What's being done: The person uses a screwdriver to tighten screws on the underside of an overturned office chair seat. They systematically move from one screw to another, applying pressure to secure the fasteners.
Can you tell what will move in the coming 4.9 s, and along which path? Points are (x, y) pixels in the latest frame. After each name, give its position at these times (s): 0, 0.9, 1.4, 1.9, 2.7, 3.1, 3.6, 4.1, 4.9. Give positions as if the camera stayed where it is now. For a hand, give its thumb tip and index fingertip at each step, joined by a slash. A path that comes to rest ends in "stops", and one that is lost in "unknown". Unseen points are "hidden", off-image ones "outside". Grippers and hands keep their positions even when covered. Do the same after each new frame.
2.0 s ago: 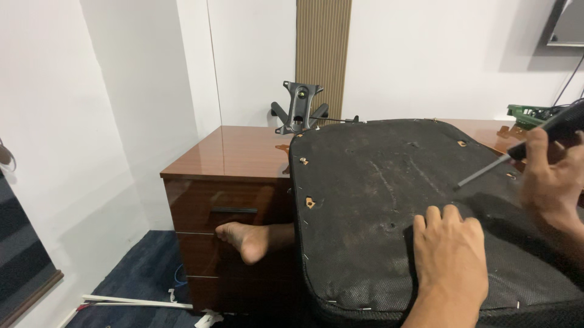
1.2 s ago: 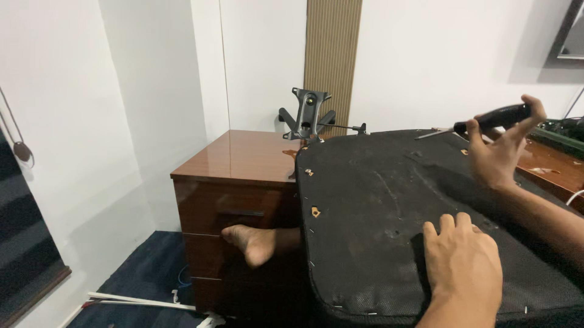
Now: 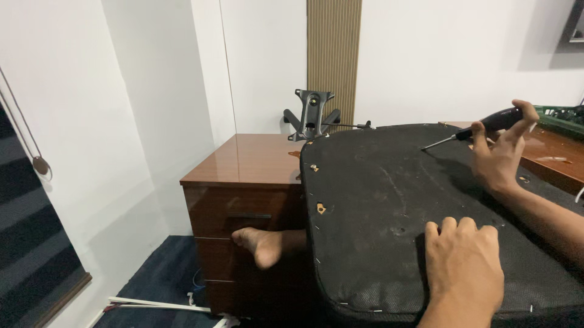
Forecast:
left hand: (488, 250)/(485, 248) (524, 273)/(535, 279) (512, 268)/(525, 275) (499, 264)/(493, 274) (438, 225)/(417, 209) (426, 221)/(416, 217) (422, 222)/(415, 223) stops
right hand: (476, 125)/(515, 107) (484, 127)/(532, 111) (489, 117)/(522, 101) (494, 115)/(517, 101) (505, 119)/(514, 104) (505, 120)/(514, 100) (507, 123)/(522, 100) (504, 114)/(517, 102) (500, 119)/(510, 116)

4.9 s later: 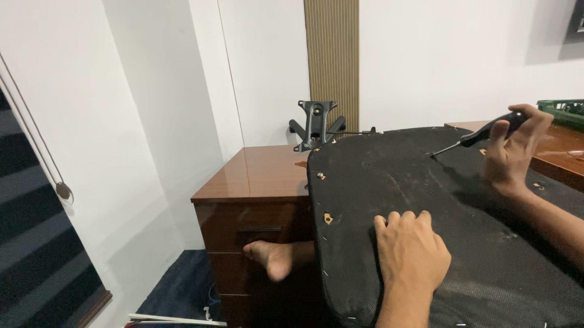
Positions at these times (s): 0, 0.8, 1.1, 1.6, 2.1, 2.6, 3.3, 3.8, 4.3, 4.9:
right hand: (502, 121)/(513, 117) (509, 119)/(524, 108) (497, 121)/(515, 116) (491, 121)/(507, 117) (493, 123)/(505, 120) (495, 124)/(513, 114) (494, 126)/(525, 109) (488, 126)/(519, 109) (490, 121)/(516, 109) (503, 124)/(521, 103)

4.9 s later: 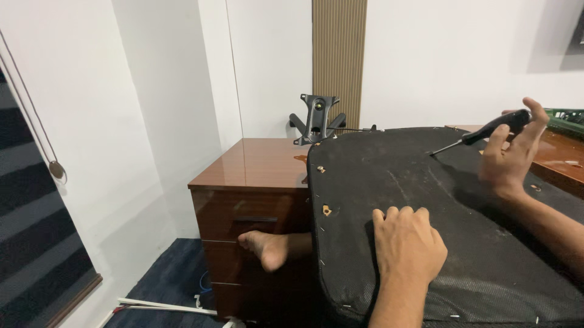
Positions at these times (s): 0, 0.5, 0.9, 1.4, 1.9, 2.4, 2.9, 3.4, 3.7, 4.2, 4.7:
black-handled screwdriver: (480, 135) (480, 135) (474, 135) (477, 136) (480, 138) (483, 138) (438, 150) (418, 137) (426, 147) (428, 149) (425, 140)
left hand: (428, 227)/(421, 232) (427, 226)/(420, 232) (428, 226)/(420, 231) (428, 228)/(420, 234) (428, 228)/(420, 232) (427, 228)/(420, 235) (428, 227)/(421, 231) (465, 246)/(459, 247) (467, 246)/(457, 243) (351, 221)/(332, 229) (377, 223)/(352, 224)
right hand: (507, 127)/(527, 106) (509, 133)/(532, 109) (492, 125)/(512, 110) (503, 122)/(519, 111) (501, 118)/(522, 111) (500, 134)/(528, 119) (460, 137)/(478, 130) (427, 129)/(455, 122) (439, 143)/(467, 138) (441, 144)/(469, 137) (442, 133)/(472, 127)

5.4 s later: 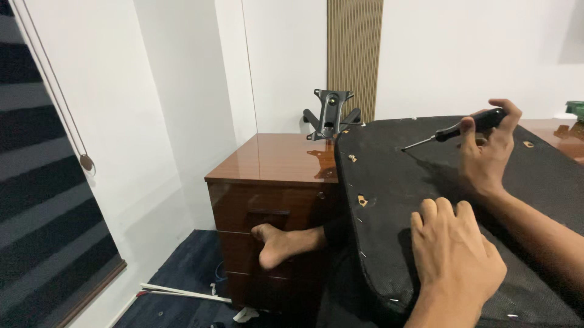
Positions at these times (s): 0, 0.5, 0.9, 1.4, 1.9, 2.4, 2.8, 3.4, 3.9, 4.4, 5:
left hand: (484, 234)/(462, 221) (484, 241)/(464, 233) (459, 229)/(446, 207) (447, 229)/(447, 206) (446, 229)/(448, 228) (427, 208)/(430, 198) (419, 197)/(425, 190) (432, 207)/(418, 182) stops
right hand: (463, 119)/(491, 107) (470, 117)/(490, 99) (482, 117)/(502, 102) (481, 119)/(503, 104) (478, 117)/(505, 98) (489, 118)/(509, 105) (483, 118)/(491, 117) (487, 115)/(499, 104) (484, 120)/(516, 103) (485, 119)/(508, 101) (489, 118)/(486, 104)

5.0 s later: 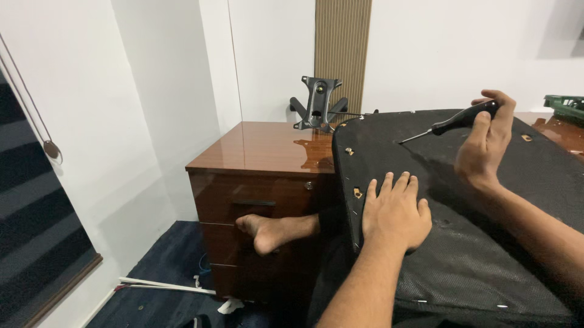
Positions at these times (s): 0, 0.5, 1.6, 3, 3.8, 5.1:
right hand: (485, 111)/(483, 97) (480, 111)/(498, 97) (490, 109)/(490, 100) (478, 115)/(499, 98) (479, 110)/(488, 107) (471, 104)/(489, 93)

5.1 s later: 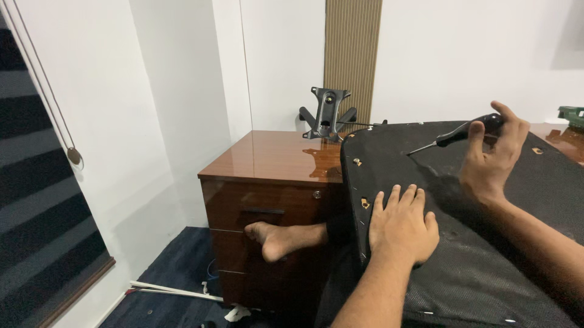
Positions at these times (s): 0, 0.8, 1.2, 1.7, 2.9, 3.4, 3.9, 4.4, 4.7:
right hand: (477, 117)/(495, 107) (488, 126)/(496, 114) (485, 129)/(499, 114) (491, 126)/(499, 112) (488, 126)/(498, 116) (490, 132)/(499, 118) (488, 134)/(500, 121) (491, 135)/(501, 116) (481, 129)/(502, 113)

